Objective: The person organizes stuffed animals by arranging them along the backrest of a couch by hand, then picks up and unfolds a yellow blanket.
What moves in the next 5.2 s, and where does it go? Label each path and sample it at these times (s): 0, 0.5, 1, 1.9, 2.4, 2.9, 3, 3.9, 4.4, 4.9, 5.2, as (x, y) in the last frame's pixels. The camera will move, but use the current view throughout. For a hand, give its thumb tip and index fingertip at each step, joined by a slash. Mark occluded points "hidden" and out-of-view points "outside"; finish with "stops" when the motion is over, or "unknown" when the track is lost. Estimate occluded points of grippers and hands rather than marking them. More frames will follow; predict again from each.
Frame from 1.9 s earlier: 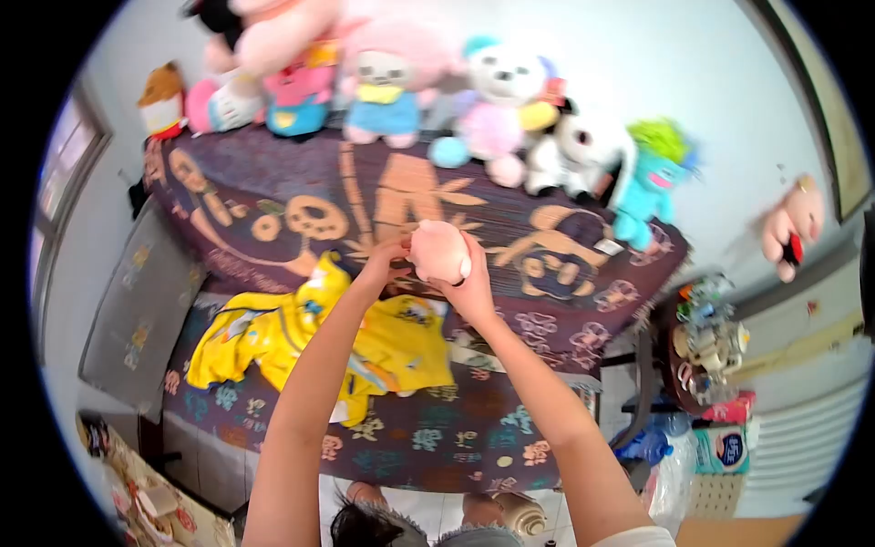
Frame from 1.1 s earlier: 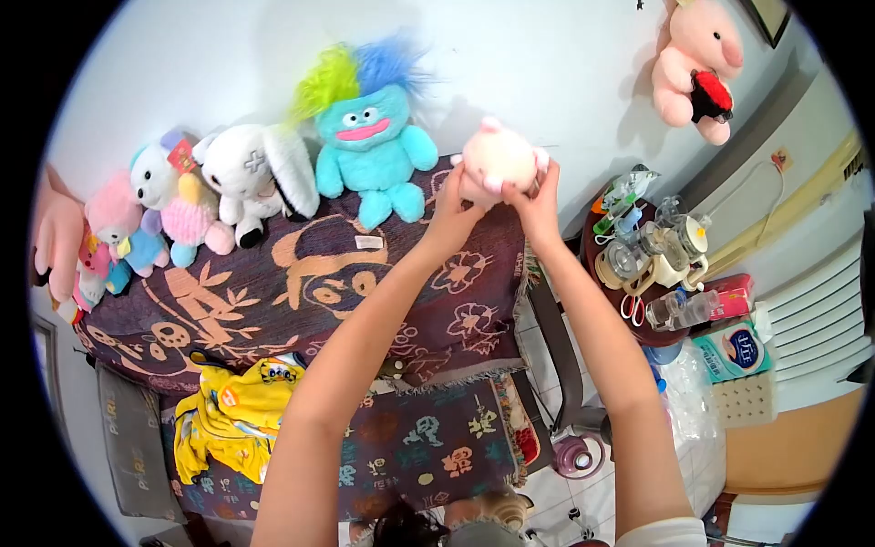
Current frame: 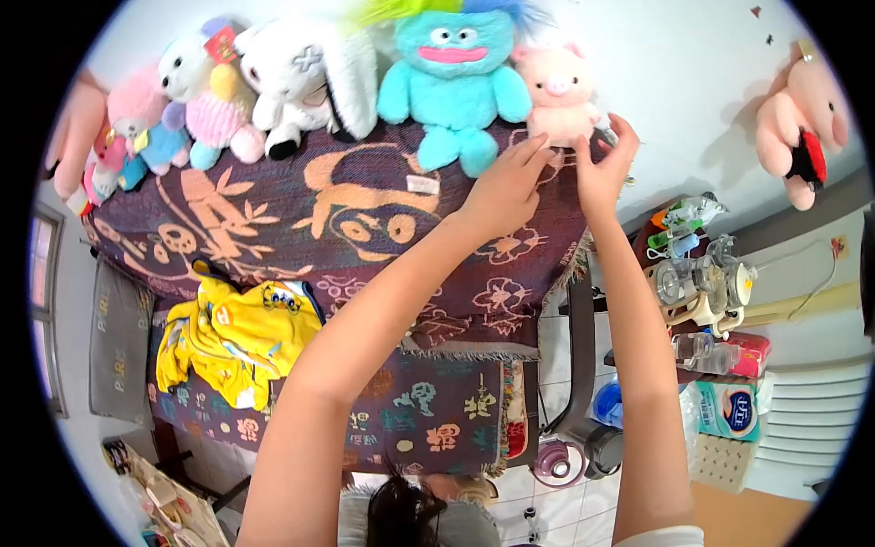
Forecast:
small pink pig plush: (561, 96) (561, 96) (561, 96) (561, 96) (561, 96) (561, 96) (561, 96) (561, 96) (580, 100) (548, 93) (540, 102)
cream bunny plush with brown outfit: hidden hidden hidden (213, 320) (245, 324) (247, 309) (245, 305) (643, 183) (683, 126) (597, 59) (585, 74)
yellow cartoon blanket: (235, 336) (235, 336) (235, 336) (215, 355) (230, 351) stops
left hand: (529, 186)/(552, 152) (376, 290)/(386, 278) (228, 327)/(231, 316) (191, 343)/(181, 320) (249, 337)/(253, 320) (249, 327)/(243, 292) (247, 324)/(238, 283) (537, 158)/(526, 128) (587, 131)/(574, 119) (558, 137)/(547, 109) (550, 147)/(531, 110)
right hand: (583, 138)/(612, 116) (404, 272)/(393, 267) (250, 327)/(245, 325) (250, 394)/(256, 386) (267, 387)/(278, 381) (293, 363)/(297, 361) (286, 351)/(293, 346) (615, 214)/(655, 196) (665, 145)/(702, 149) (554, 92)/(617, 87) (575, 116)/(634, 113)

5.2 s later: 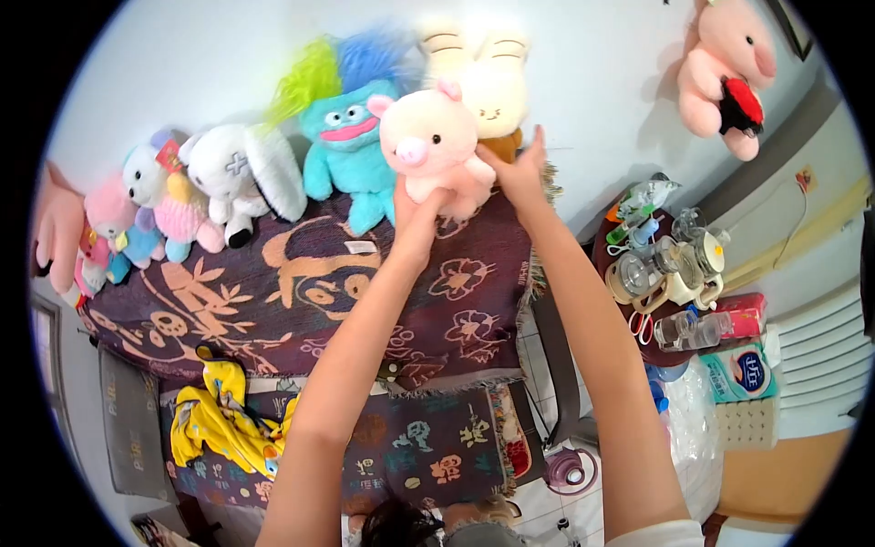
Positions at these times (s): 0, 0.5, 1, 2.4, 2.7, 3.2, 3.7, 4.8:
small pink pig plush: (435, 150) (303, 225) (132, 304) (88, 271) (91, 269) (96, 275) stops
yellow cartoon blanket: (230, 431) (230, 431) (230, 431) (230, 431) (230, 431) (230, 431) (230, 431) (200, 415)
left hand: (447, 191)/(428, 160) (321, 266)/(293, 220) (139, 336)/(134, 308) (94, 282)/(91, 272) (95, 278)/(89, 265) (98, 303)/(89, 296) (137, 375)/(137, 371) (163, 416)/(154, 400)
right hand: (477, 150)/(537, 127) (323, 267)/(337, 222) (142, 329)/(142, 297) (104, 305)/(88, 284) (106, 302)/(94, 283) (100, 306)/(94, 288) (140, 371)/(136, 361) (225, 448)/(222, 439)

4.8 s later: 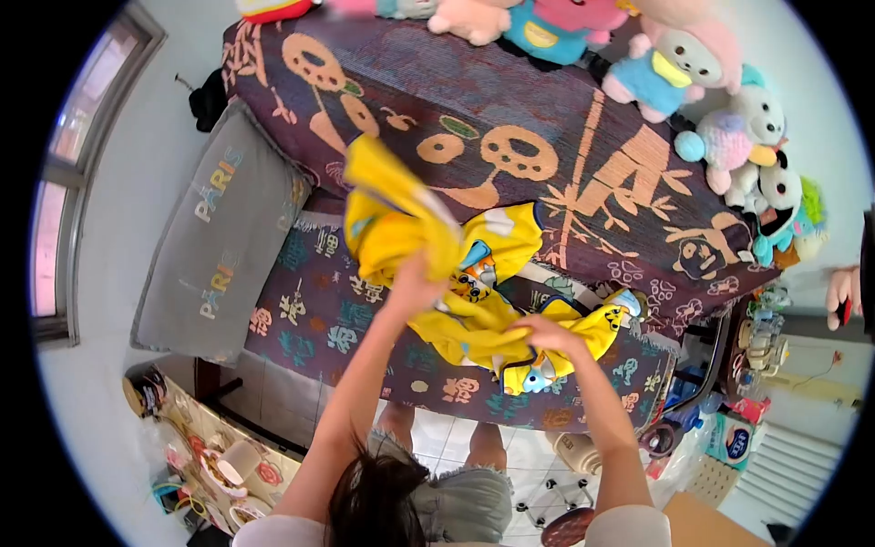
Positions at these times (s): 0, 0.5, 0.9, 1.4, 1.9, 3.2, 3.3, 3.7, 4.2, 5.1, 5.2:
yellow cartoon blanket: (451, 280) (483, 295) (484, 297) (488, 305) (609, 338) (640, 420) (644, 406) (712, 317) (855, 344) hidden hidden
left hand: (442, 276)/(442, 246) (497, 329)/(496, 297) (484, 244)/(461, 211) (485, 236)/(479, 231) (848, 325)/(777, 180) unknown
right hand: (527, 345)/(509, 329) (521, 285)/(534, 257) (548, 226)/(552, 218) (538, 241)/(536, 216) (851, 240)/(847, 205) (789, 470)/(826, 408) (774, 447)/(793, 387) (816, 281)/(816, 234) unknown

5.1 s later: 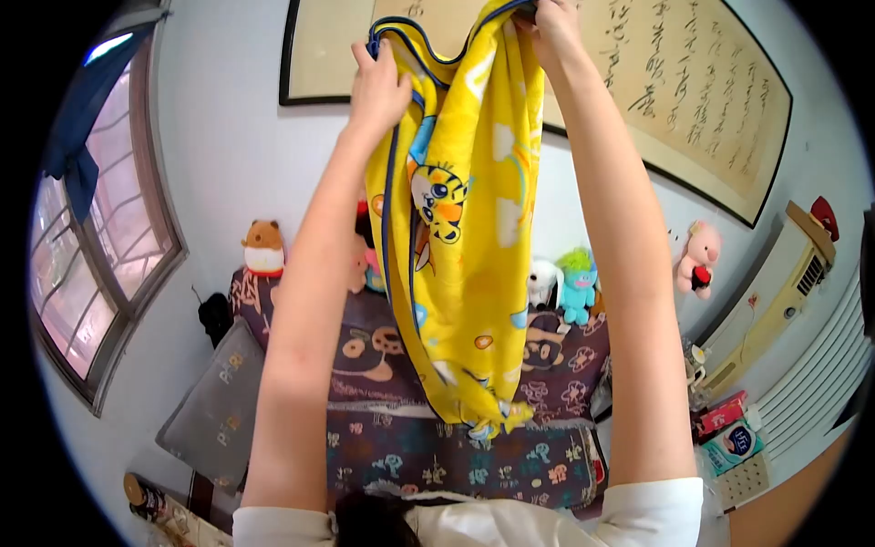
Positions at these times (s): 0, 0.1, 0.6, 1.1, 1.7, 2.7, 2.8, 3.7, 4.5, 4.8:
yellow cartoon blanket: (462, 226) (469, 203) (441, 285) (437, 302) (439, 315) (440, 388) (437, 389) (433, 385) (426, 290) (471, 223)
left hand: (401, 72)/(383, 40) (417, 45)/(386, 11) (350, 153)/(365, 129) (314, 176)/(330, 167) (329, 228)/(338, 200) (378, 364)/(389, 355) (391, 363)/(401, 353) (411, 386)/(414, 369) (370, 221)/(384, 217) (417, 59)/(430, 47)
right hand: outside outside (578, 145)/(583, 148) (588, 175)/(581, 161) (596, 222)/(585, 218) (492, 372)/(494, 366) (473, 373)/(475, 367) (442, 376)/(423, 365) (488, 201)/(492, 185) (556, 46)/(563, 14)

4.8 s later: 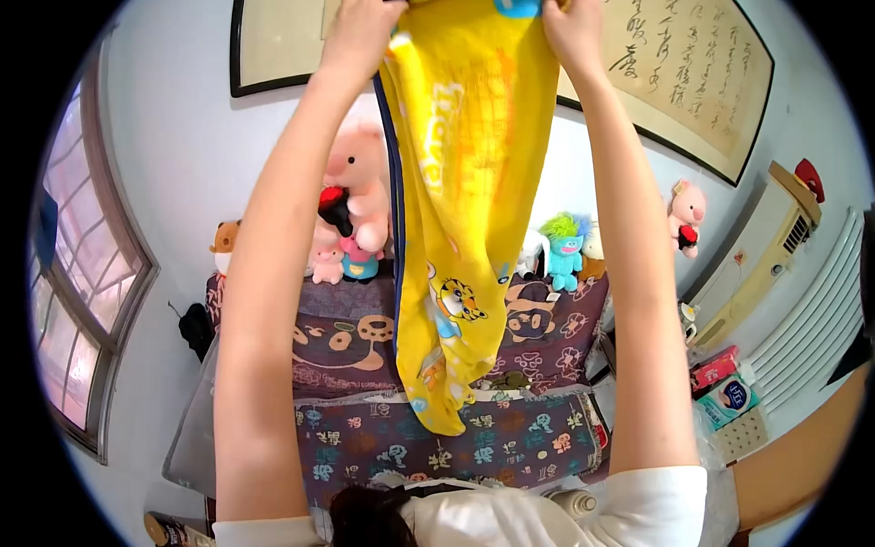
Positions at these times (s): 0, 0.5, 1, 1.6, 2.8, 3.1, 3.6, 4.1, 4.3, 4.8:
yellow cartoon blanket: (461, 205) (473, 209) (463, 234) (459, 187) (492, 291) (488, 344) (454, 317) (459, 285) (454, 292) (444, 326)
left hand: (383, 21)/(399, 6) outside outside outside (441, 322)/(470, 326) (455, 294)/(463, 294) (424, 258)/(428, 239) (415, 217)/(409, 195) (423, 209)/(418, 198) (416, 255)/(416, 231)
right hand: (552, 0)/outside outside (523, 16)/(520, 11) (542, 12)/(536, 13) (541, 190)/(513, 189) (531, 271)/(501, 279) (510, 276)/(499, 248) (508, 199)/(506, 184) (513, 242)/(509, 201) (500, 263)/(487, 233)

